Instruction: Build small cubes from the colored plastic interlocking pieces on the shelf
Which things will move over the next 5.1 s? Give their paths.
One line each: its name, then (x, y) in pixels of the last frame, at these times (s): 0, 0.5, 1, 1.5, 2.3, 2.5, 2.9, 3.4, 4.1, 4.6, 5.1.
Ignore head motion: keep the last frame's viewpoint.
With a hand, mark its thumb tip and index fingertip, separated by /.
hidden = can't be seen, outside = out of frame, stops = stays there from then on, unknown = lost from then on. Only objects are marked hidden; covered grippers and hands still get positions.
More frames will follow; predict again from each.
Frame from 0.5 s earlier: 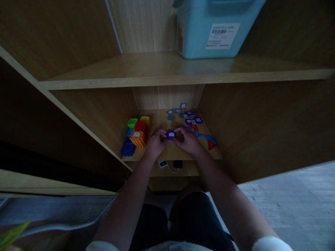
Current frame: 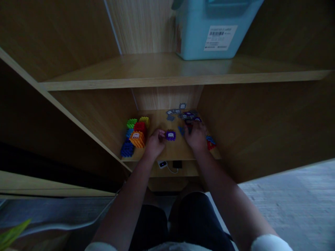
purple square window tile: hidden hidden hidden hidden hidden hidden (193, 121) (191, 123) (160, 129) stops
right hand: (187, 126)/(190, 123) (187, 127)/(193, 124) (186, 127)/(194, 124) (188, 127)/(198, 124) (187, 126)/(196, 125) (187, 126)/(196, 124) (185, 125)/(192, 123) (191, 124)/(191, 120) (182, 133)/(176, 129) (172, 139)/(171, 130) (171, 140)/(172, 128)

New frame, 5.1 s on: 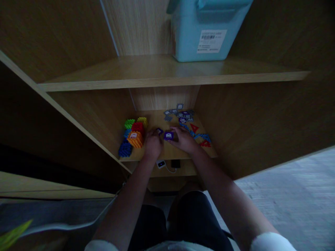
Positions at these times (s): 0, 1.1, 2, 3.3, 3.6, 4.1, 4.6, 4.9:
purple square window tile: (159, 131) (161, 130) (166, 132) (169, 133) (170, 132) (170, 132) (168, 134) (167, 135)
left hand: (159, 137)/(162, 132) (160, 134)/(157, 126) (166, 135)/(162, 130) (165, 137)/(165, 134) (165, 138)/(165, 134) (165, 138)/(165, 134) (160, 135)/(161, 131) (158, 134)/(159, 131)
right hand: (169, 140)/(170, 128) (169, 140)/(172, 127) (167, 142)/(166, 130) (172, 138)/(172, 130) (172, 138)/(172, 130) (171, 138)/(172, 129) (170, 140)/(170, 130) (173, 132)/(175, 126)

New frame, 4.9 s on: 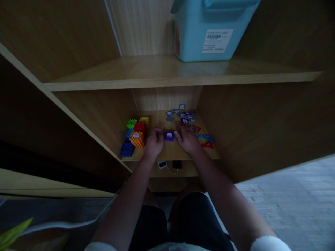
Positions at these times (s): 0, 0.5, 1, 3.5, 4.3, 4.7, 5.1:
purple square window tile: hidden hidden hidden (183, 113) (175, 125) (167, 132) (165, 134)
right hand: (175, 133)/(177, 127) (180, 129)/(186, 124) (181, 127)/(183, 124) (181, 114)/(183, 113) (176, 125)/(178, 123) (169, 136)/(172, 129) (167, 140)/(167, 134)

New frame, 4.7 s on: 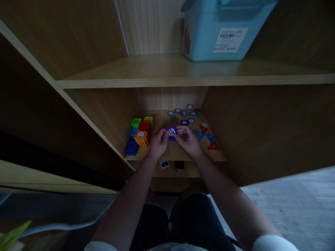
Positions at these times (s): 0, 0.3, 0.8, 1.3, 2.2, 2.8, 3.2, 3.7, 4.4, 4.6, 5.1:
left hand: (168, 132)/(169, 136) (167, 131)/(167, 136) (164, 129)/(167, 130) (169, 132)/(170, 131) (167, 134)/(166, 129) (166, 135)/(167, 132) stops
right hand: (174, 136)/(177, 128) (172, 140)/(172, 134) (176, 139)/(180, 133) (175, 141)/(178, 135) (176, 138)/(176, 133) (177, 139)/(177, 132) (176, 140)/(176, 131) (177, 140)/(176, 130) (182, 131)/(183, 126) (183, 133)/(187, 127) (183, 133)/(184, 126)

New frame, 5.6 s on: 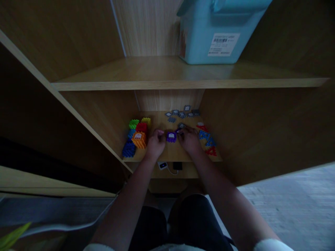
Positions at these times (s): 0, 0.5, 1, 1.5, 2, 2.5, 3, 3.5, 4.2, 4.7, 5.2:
purple square window tile: (180, 130) (181, 131) (181, 134) (182, 134) (183, 131) (182, 132) (181, 132) (180, 130) (169, 134) stops
right hand: (179, 135)/(180, 132) (179, 135)/(183, 128) (184, 133)/(187, 130) (180, 136)/(184, 132) (184, 134)/(184, 132) (182, 136)/(182, 134) (182, 137)/(182, 134) (181, 134)/(183, 131) (172, 141)/(171, 135) (173, 139)/(175, 132) (174, 139)/(175, 131)

